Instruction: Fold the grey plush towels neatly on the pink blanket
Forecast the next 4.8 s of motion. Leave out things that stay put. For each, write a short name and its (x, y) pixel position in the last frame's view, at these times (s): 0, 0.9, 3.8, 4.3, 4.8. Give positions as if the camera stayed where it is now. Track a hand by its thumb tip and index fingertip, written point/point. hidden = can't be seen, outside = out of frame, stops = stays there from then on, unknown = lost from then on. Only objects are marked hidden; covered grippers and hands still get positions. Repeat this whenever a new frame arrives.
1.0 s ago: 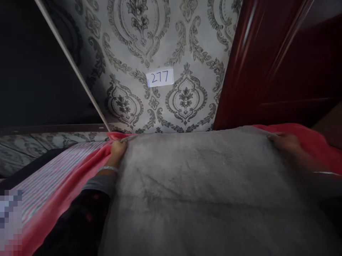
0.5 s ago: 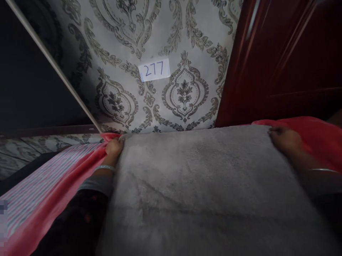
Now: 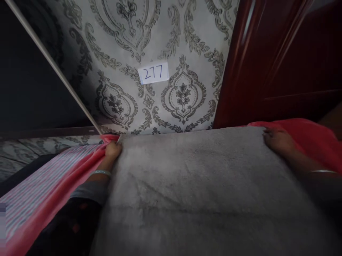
grey plush towel: (203, 203) (204, 203) (201, 189) (206, 210) (197, 204)

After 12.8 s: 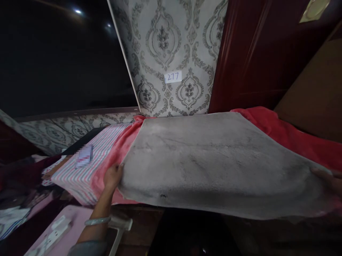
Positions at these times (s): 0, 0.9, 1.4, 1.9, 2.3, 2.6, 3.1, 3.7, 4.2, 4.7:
left hand: (121, 165)/(122, 169) (119, 168)/(119, 174) (129, 150)/(129, 155) (162, 140)/(160, 133) (146, 134)/(143, 132) (167, 131)/(166, 127) (151, 126)/(148, 123) (167, 138)/(167, 133) unknown

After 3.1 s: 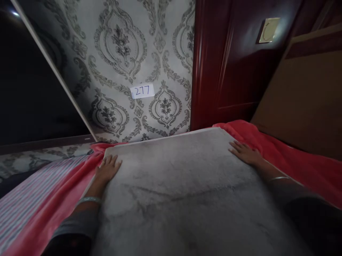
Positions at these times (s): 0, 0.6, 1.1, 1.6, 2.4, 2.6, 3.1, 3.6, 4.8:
left hand: (119, 161)/(116, 155) (143, 183)/(144, 171) unknown
right hand: (229, 148)/(228, 143) (206, 175)/(202, 163) (272, 181)/(268, 169) (269, 208)/(256, 187) unknown

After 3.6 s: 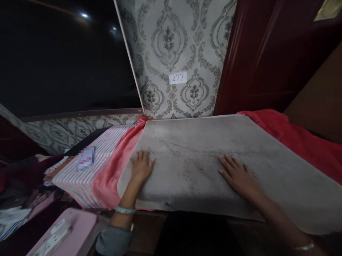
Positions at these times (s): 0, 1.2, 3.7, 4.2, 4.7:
left hand: (154, 158)/(149, 152) (151, 159)/(147, 152) (131, 157)/(132, 154) (133, 155)/(134, 159) (130, 153)/(131, 154)

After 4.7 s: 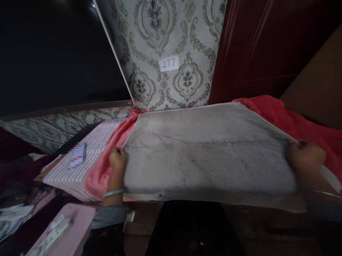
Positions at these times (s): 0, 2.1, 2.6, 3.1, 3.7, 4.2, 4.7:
right hand: (290, 143)/(294, 141) (299, 140)/(293, 136) (293, 140)/(285, 133) (307, 141)/(297, 139) (250, 147)/(245, 140) (255, 149)/(247, 143) (255, 146)/(248, 145)

